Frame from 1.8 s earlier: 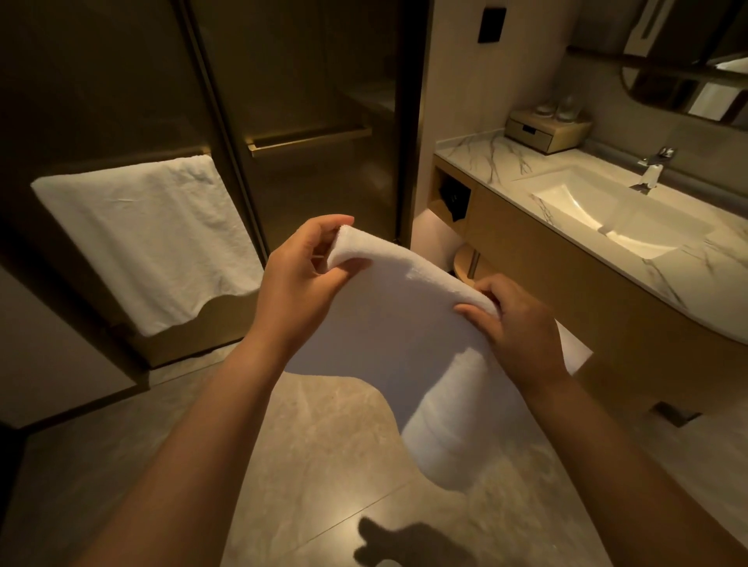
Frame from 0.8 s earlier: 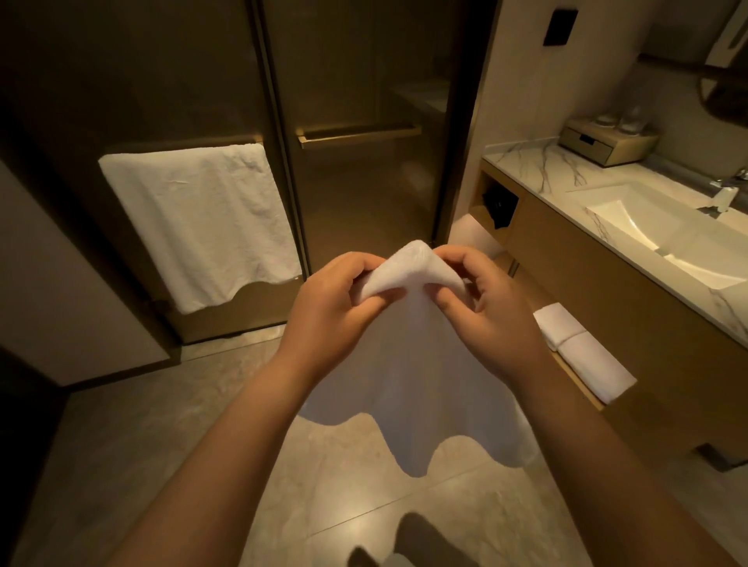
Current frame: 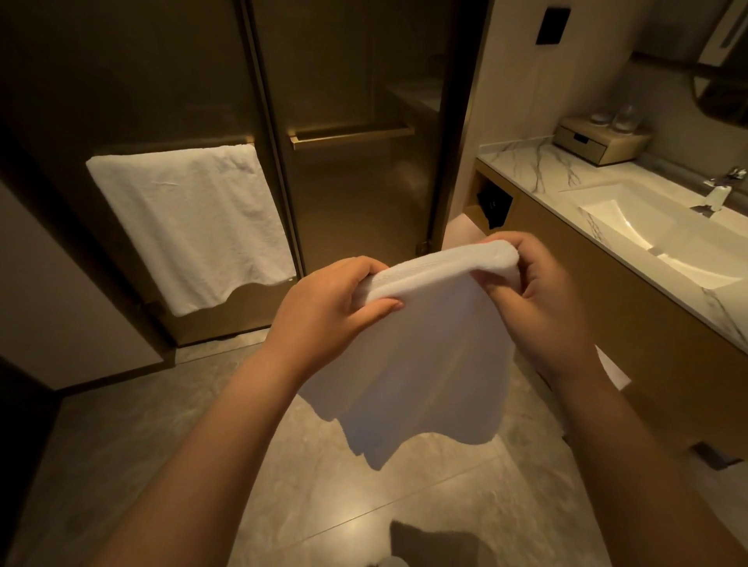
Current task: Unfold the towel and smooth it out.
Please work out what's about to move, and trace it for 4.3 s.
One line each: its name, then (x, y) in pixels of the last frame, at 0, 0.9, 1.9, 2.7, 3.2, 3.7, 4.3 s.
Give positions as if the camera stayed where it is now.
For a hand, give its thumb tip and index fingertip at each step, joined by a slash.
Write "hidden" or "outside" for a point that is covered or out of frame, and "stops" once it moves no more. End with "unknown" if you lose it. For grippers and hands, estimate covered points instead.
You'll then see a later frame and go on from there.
white towel: (418, 357) (405, 343) (399, 333) (405, 362) (390, 373) (400, 369) (392, 372)
left hand: (399, 303)/(390, 276) (396, 298)/(389, 279) (413, 272)/(403, 253) (392, 298)/(397, 273) (392, 294)/(403, 273) (348, 280)/(359, 269) (365, 279)/(381, 272)
right hand: (467, 271)/(480, 241) (452, 274)/(454, 258) (410, 289)/(414, 273) (391, 328)/(395, 290) (401, 323)/(397, 297) (455, 308)/(451, 290) (463, 313)/(466, 290)

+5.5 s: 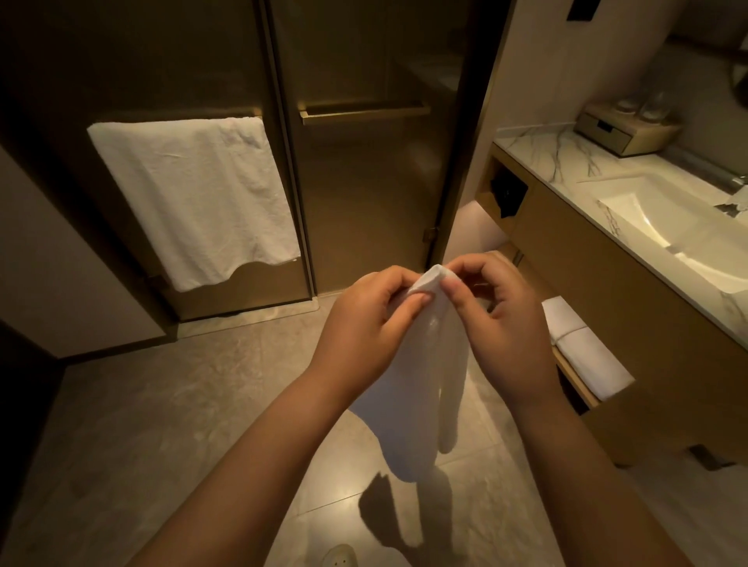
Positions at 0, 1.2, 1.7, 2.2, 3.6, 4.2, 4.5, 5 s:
white towel: (418, 374) (422, 355) (421, 372) (435, 365) (418, 363) (412, 381) (408, 375) (406, 384)
left hand: (428, 293)/(431, 285) (417, 305)/(399, 306) (444, 292)/(434, 288) (395, 308)/(380, 299) (409, 292)/(404, 280) (430, 306)/(432, 286) (411, 300)/(419, 288) (330, 299)/(334, 294)
right hand: (445, 273)/(440, 269) (492, 248)/(488, 235) (441, 313)/(438, 271) (472, 277)/(461, 262) (461, 280)/(456, 273) (426, 283)/(434, 279) (446, 287)/(443, 286) (525, 312)/(527, 305)

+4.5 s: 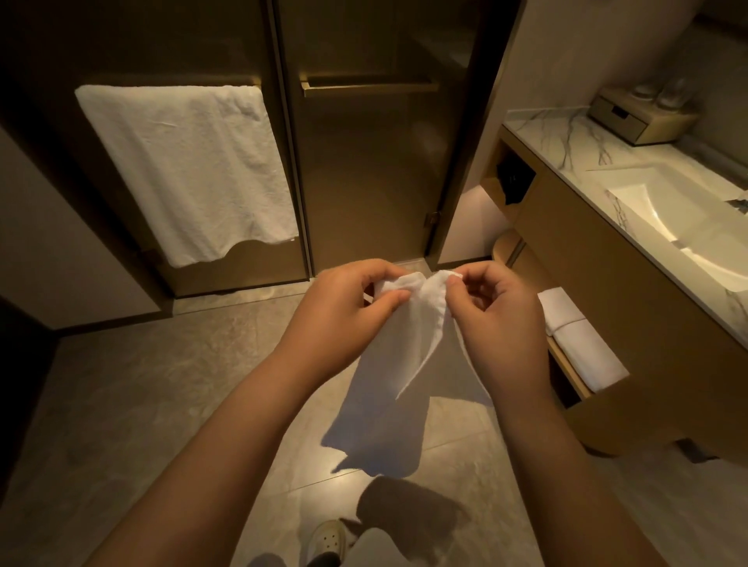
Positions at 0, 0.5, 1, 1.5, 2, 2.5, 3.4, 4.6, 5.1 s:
white towel: (403, 368) (400, 375) (406, 392) (388, 384) (455, 420) (570, 477) (538, 311) (450, 218) (461, 184)
left hand: (410, 289)/(418, 277) (325, 284)/(328, 278) (280, 288)/(288, 287) (292, 303)/(299, 299) (362, 352)/(367, 347) (443, 408)/(442, 402) (459, 277)/(458, 274) (399, 182)/(403, 182) (407, 154)/(408, 155)
right hand: (447, 277)/(445, 276) (528, 305)/(531, 298) (549, 321)/(545, 315) (518, 339)/(519, 335) (560, 364)/(554, 356) (649, 377)/(634, 371) (591, 258)/(583, 260) (499, 187)/(494, 186) (491, 158)/(487, 162)

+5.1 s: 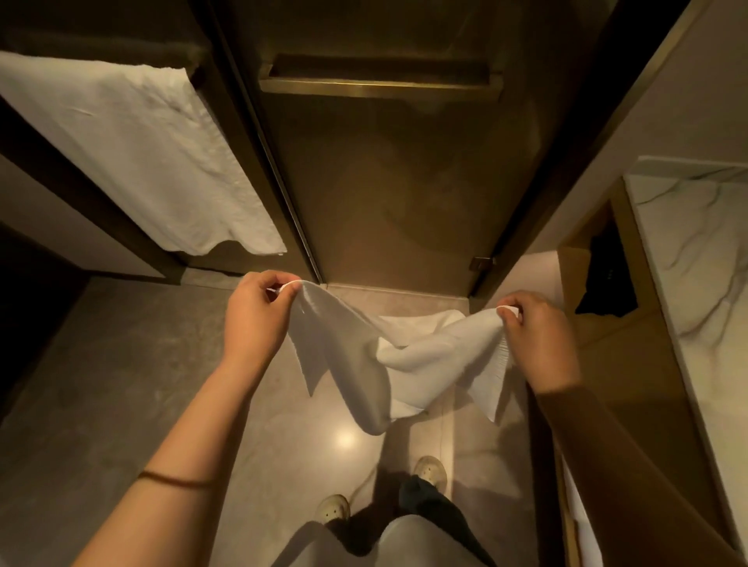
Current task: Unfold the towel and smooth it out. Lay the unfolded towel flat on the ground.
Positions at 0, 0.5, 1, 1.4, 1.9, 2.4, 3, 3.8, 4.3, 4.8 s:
white towel: (397, 357) (405, 274) (385, 300) (382, 333) (386, 338) (396, 337) (392, 337) (378, 356) (378, 363) (387, 364)
left hand: (298, 278)/(302, 279) (329, 223)/(334, 226) (341, 281)/(344, 280) (350, 316)/(352, 317) (354, 343)/(351, 343) (375, 327)/(376, 321) (370, 328)/(370, 325) (348, 373)/(350, 369) (358, 376)/(358, 370) (367, 368)/(374, 348)
right hand: (502, 303)/(495, 304) (489, 248)/(492, 243) (435, 290)/(437, 287) (418, 331)/(417, 329) (420, 353)/(421, 354) (429, 330)/(430, 329) (427, 329)/(426, 331) (402, 379)/(404, 378) (400, 373)/(402, 366) (411, 365)/(412, 342)

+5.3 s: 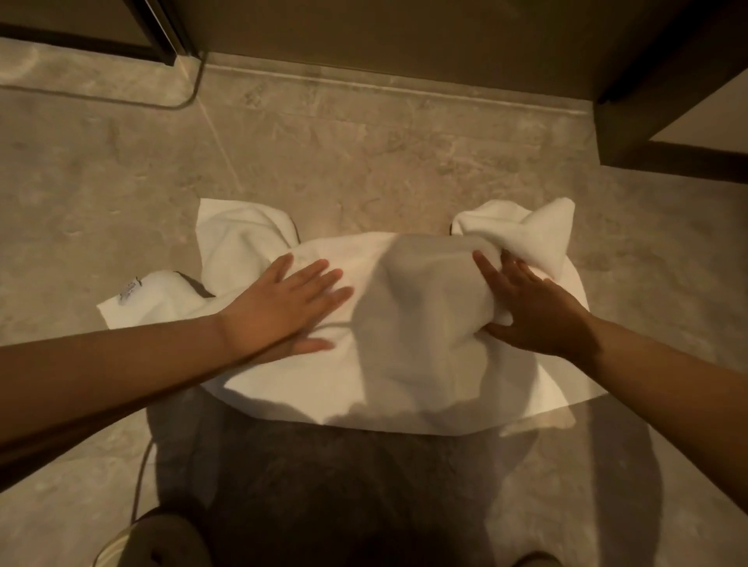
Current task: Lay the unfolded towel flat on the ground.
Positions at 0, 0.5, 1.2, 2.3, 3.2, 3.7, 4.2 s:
white towel: (392, 327) (398, 327) (399, 381) (388, 385) (385, 337) (388, 332) (387, 314)
left hand: (334, 342)/(348, 281) (348, 251)/(364, 235) (386, 355)/(358, 353) (299, 303)/(319, 295) (319, 244)/(328, 204) (351, 290)/(351, 215) (419, 260)/(423, 220)
right hand: (479, 328)/(481, 253) (487, 223)/(478, 222) (566, 281)/(560, 279) (503, 308)/(488, 295) (507, 269)/(528, 228) (482, 293)/(524, 240) (549, 296)/(584, 258)

